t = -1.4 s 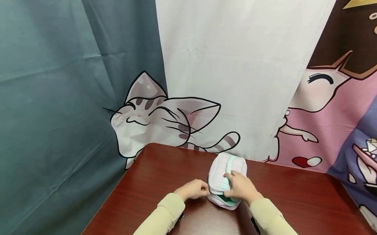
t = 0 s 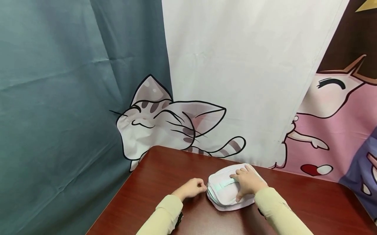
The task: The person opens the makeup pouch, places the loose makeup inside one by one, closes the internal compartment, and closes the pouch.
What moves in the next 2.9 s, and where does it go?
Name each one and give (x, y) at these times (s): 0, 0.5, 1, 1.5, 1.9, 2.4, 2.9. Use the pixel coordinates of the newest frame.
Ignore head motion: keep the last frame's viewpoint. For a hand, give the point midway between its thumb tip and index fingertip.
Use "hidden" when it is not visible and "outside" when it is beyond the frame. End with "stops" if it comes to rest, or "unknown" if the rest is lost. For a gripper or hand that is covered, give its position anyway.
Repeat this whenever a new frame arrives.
pale pink makeup pouch with mint handle: (234, 187) (240, 190) (241, 190) (240, 191) (241, 192) (240, 193) (238, 195)
left hand: (205, 192) (208, 182) (210, 201) (213, 204) (215, 195) (219, 174) unknown
right hand: (234, 190) (234, 192) (234, 192) (234, 189) (265, 184) (260, 211) unknown

